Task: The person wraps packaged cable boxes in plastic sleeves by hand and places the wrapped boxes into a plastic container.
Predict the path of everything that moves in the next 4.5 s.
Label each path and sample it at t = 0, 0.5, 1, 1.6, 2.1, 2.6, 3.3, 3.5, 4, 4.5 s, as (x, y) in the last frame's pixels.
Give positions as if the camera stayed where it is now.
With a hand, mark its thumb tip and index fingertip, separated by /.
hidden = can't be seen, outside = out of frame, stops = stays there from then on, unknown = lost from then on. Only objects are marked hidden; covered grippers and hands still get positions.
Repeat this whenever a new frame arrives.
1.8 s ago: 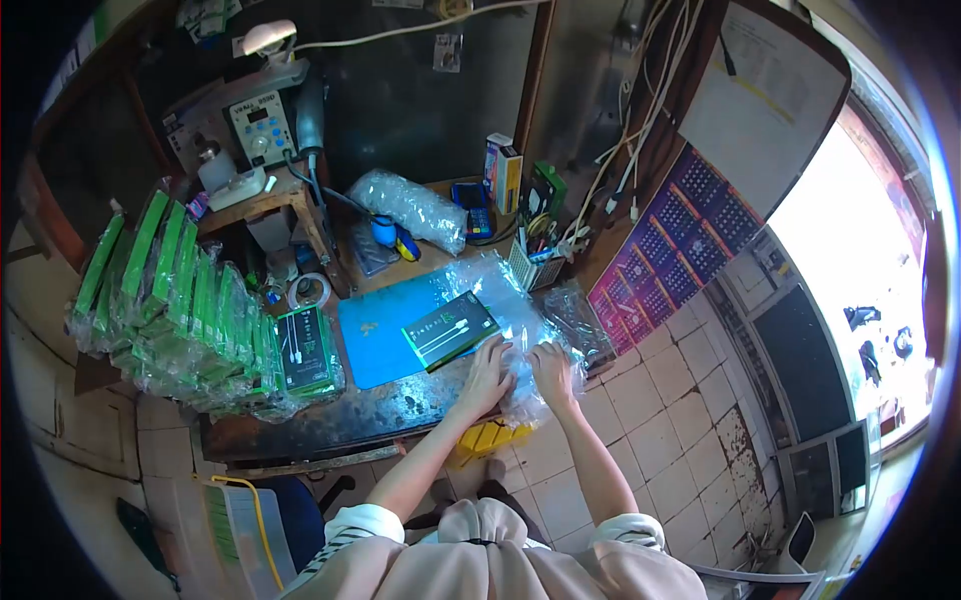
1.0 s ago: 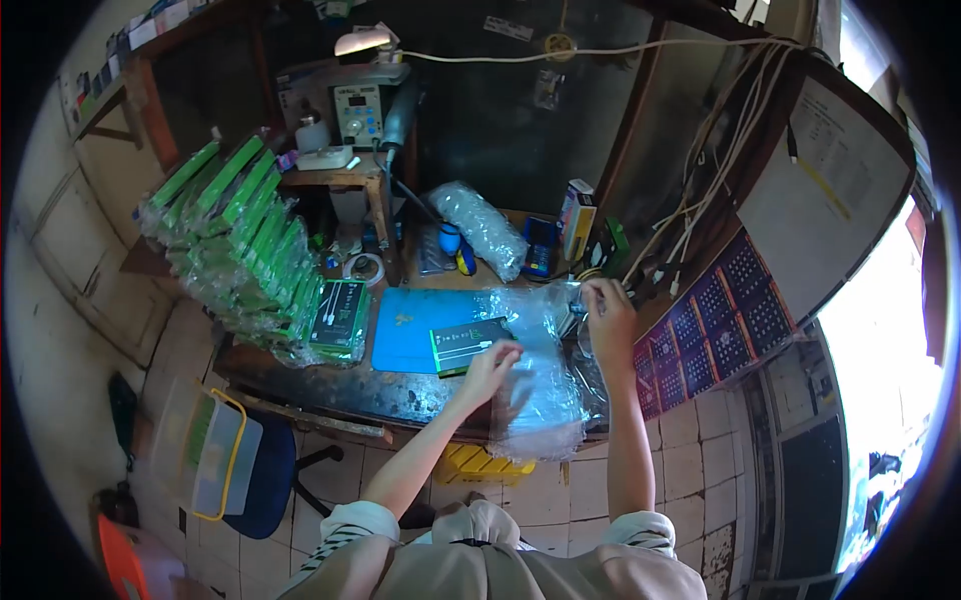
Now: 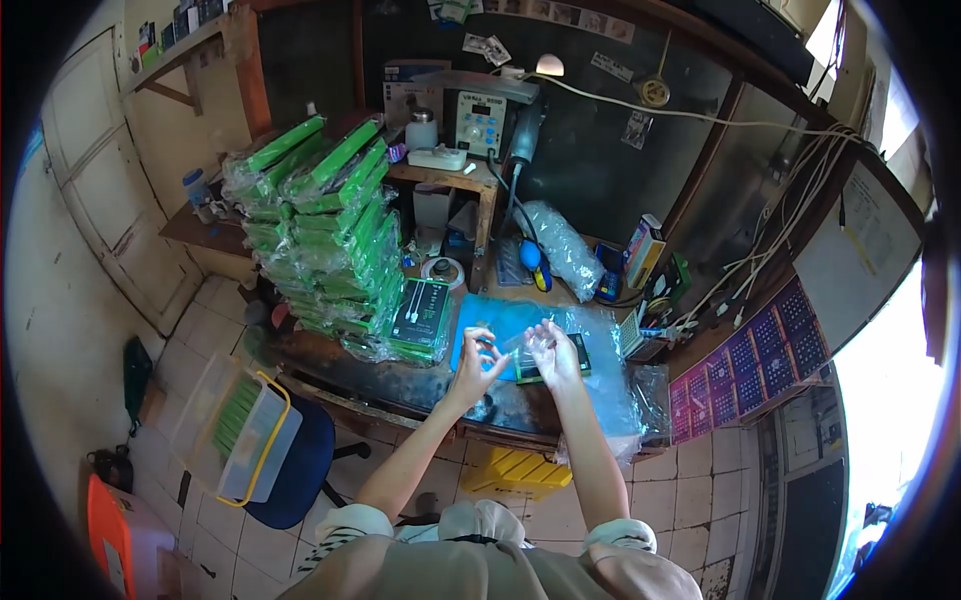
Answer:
black and green cable box: (553, 358) (553, 358) (553, 358) (553, 358) (545, 358) (595, 377) (548, 412) (555, 407) (565, 388) (563, 384)
clear plastic sleeve: (518, 342) (527, 324) (538, 298) (512, 330) (518, 327) (529, 331) (524, 342) (527, 341) (521, 340) (518, 339)
left hand: (510, 360)/(490, 330) (514, 322)/(508, 316) (507, 271)/(505, 260) (493, 347)/(488, 345) (506, 340)/(496, 342) (516, 341)/(504, 341) (521, 365)/(509, 361) (524, 367)/(514, 364) (523, 371)/(514, 366) (515, 373)/(520, 366)
right hand: (553, 320)/(544, 319) (543, 318)/(555, 300) (579, 285)/(577, 277) (538, 355)/(546, 342) (549, 386)/(546, 332) (587, 404)/(602, 349) (534, 442)/(556, 376) (540, 436)/(561, 369) (550, 413)/(563, 356) (550, 410)/(560, 352)

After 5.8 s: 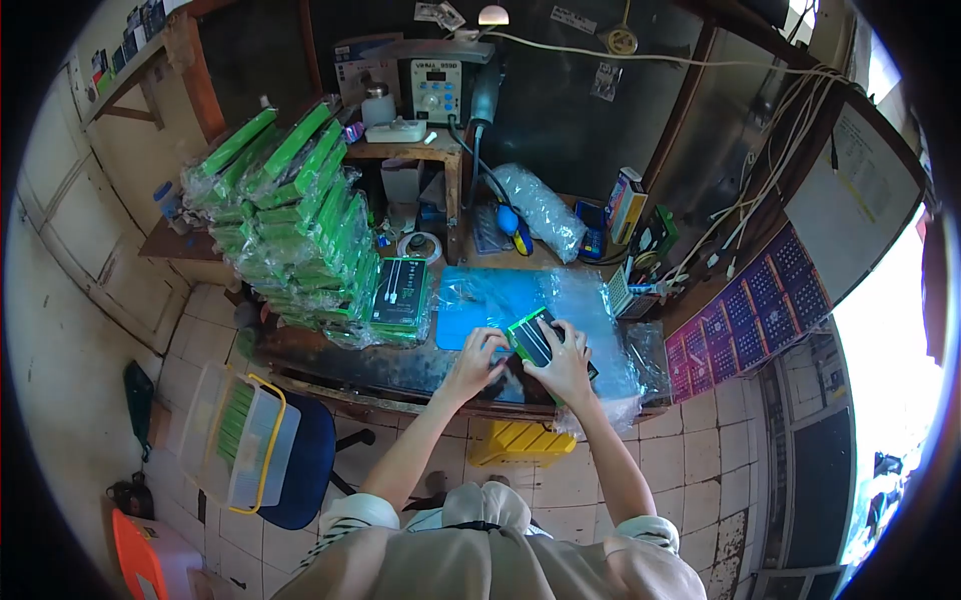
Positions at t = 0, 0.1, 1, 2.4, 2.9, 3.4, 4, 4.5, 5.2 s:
black and green cable box: (547, 349) (547, 350) (546, 238) (528, 281) (523, 296) (524, 292) (516, 313) (507, 301) (489, 316)
clear plastic sleeve: (495, 307) (496, 307) (542, 294) (525, 317) (521, 322) (522, 316) (516, 315) (507, 298) (496, 296)
left hand: (501, 359)/(503, 346) (496, 353)/(506, 330) (513, 288)/(510, 270) (499, 321)/(483, 227) (501, 313)/(489, 254) (496, 310)/(499, 247) (494, 293)/(496, 277) (490, 264)/(481, 260) (502, 257)/(506, 254)
right hand: (527, 367)/(542, 324) (529, 368)/(542, 325) (555, 319)/(592, 263) (543, 326)/(582, 235) (544, 318)/(566, 253) (542, 309)/(569, 245) (545, 298)/(549, 278) (547, 274)/(555, 269) (537, 281)/(536, 275)

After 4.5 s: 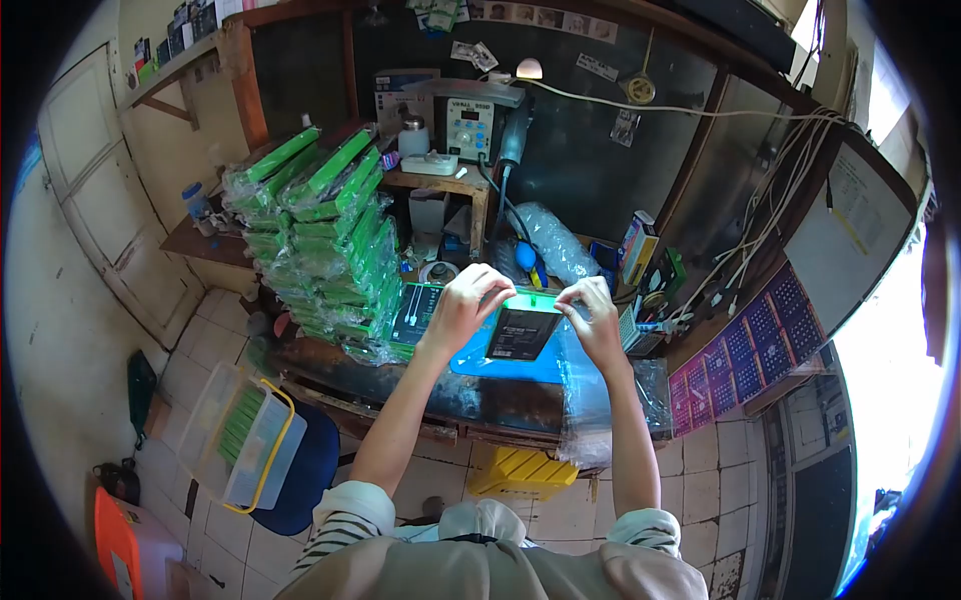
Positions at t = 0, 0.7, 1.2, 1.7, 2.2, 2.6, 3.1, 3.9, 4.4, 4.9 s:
black and green cable box: (524, 327) (506, 341) (542, 368) (491, 360) (511, 362) (516, 359) (514, 363) (513, 365) (516, 361) (511, 342)
clear plastic sleeve: (524, 324) (514, 322) (543, 339) (499, 336) (517, 331) (521, 330) (518, 331) (517, 334) (518, 350) (511, 340)
left hand: (511, 291)/(503, 288) (522, 287)/(525, 284) (523, 290)/(520, 290) (514, 279)/(508, 277) (497, 308)/(499, 310) (493, 299)/(488, 306) (491, 305)/(485, 304) (485, 311)/(472, 307) (505, 368)/(505, 337) (500, 339)/(491, 318)
right hand: (561, 304)/(569, 300) (552, 311)/(551, 306) (556, 289)/(574, 267) (508, 323)/(514, 321) (544, 302)/(533, 308) (550, 311)/(545, 321) (555, 310)/(549, 316) (542, 323)/(546, 333) (560, 323)/(575, 309) (524, 355)/(533, 338)

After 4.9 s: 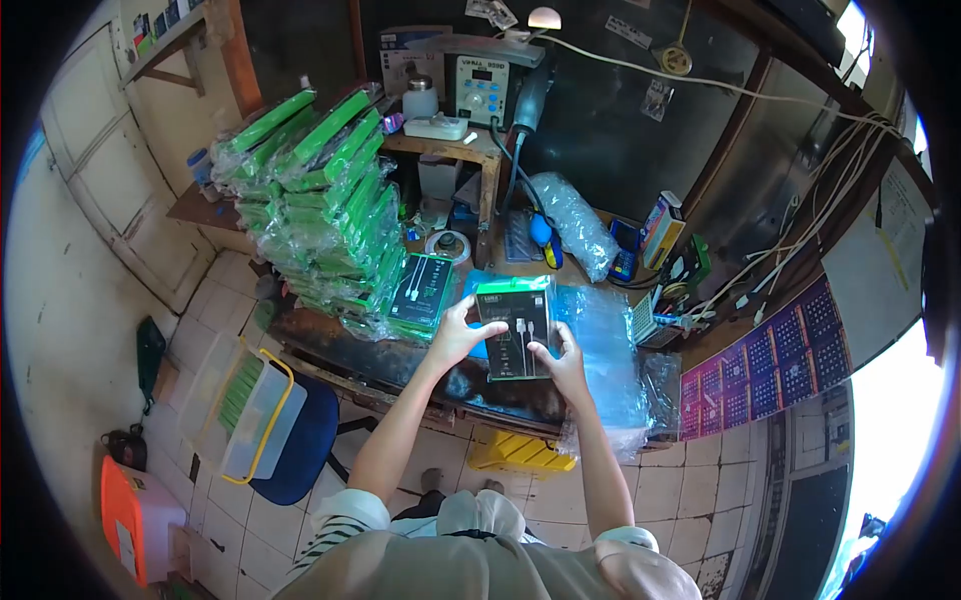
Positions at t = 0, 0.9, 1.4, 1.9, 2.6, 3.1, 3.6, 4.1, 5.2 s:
black and green cable box: (515, 330) (292, 397) (193, 423) (221, 424) (232, 432) (229, 429) (229, 429) (229, 429) hidden
clear plastic sleeve: (515, 327) (292, 397) (193, 423) (221, 424) (232, 432) (229, 429) (229, 429) (229, 429) hidden
left hand: (504, 326)/(495, 301) (283, 422)/(285, 428) (200, 444)/(197, 445) (231, 436)/(227, 436) (246, 442)/(238, 444) (215, 425)/(215, 416) (340, 376)/(338, 358) (396, 343)/(382, 318) (422, 318)/(411, 311)
right hand: (529, 345)/(540, 326) (317, 417)/(328, 418) (205, 436)/(217, 426) (228, 444)/(226, 428) (235, 435)/(233, 428) (230, 411)/(228, 409) (413, 384)/(418, 371) (430, 340)/(447, 320) (462, 320)/(477, 310)

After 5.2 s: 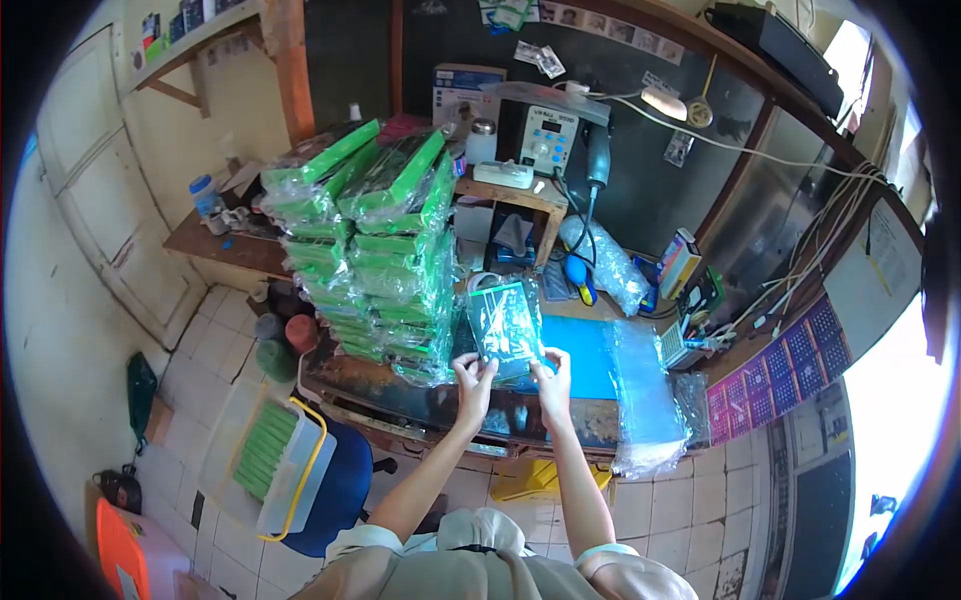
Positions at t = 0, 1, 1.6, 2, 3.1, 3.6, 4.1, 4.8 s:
black and green cable box: (505, 327) (514, 304) (530, 322) (551, 367) (586, 347) (563, 361) (553, 375) (540, 380)
crinkled clear plastic wrapper: (505, 330) (529, 310) (541, 326) (550, 348) (624, 343) (653, 372) (661, 336) (603, 347)
left hand: (493, 361)/(476, 356) (495, 300)/(481, 287) (504, 309)/(487, 304) (527, 311)/(518, 314) (553, 362)/(546, 342) (536, 371)/(521, 347) (544, 378)/(521, 346) (594, 364)/(595, 356)
right hand: (533, 361)/(544, 350) (596, 371)/(602, 368) (603, 366)/(606, 358) (551, 370)/(593, 330) (636, 345)/(638, 348) (661, 355)/(665, 355) (657, 341)/(655, 333) (580, 379)/(624, 335)

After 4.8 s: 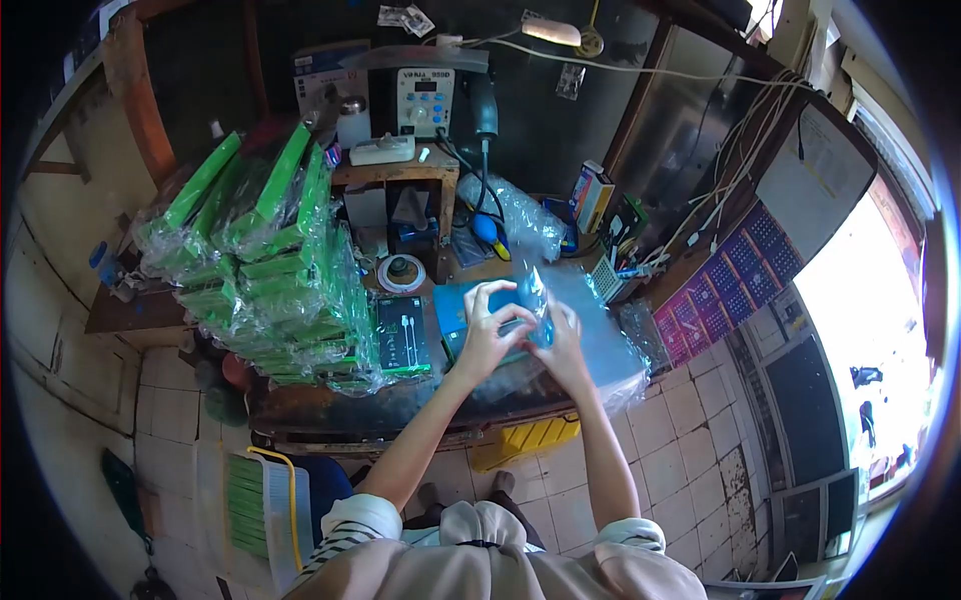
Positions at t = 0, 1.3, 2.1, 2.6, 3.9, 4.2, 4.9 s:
crinkled clear plastic wrapper: (535, 307) (570, 258) (539, 242) hidden hidden hidden hidden
clear plastic sleeve: hidden hidden hidden hidden (586, 333) (604, 342) (590, 342)
left hand: (530, 328)/(528, 320) (561, 247)/(557, 235) (540, 248)/(541, 252) (540, 241)/(537, 239) (595, 357)/(586, 318) (584, 333)/(571, 311) (545, 330)/(511, 308)
right hand: (520, 346)/(553, 289) (587, 277)/(581, 255) (541, 237)/(536, 226) (550, 247)/(549, 232) (603, 350)/(604, 342) (624, 322)/(625, 319) (611, 358)/(602, 365)

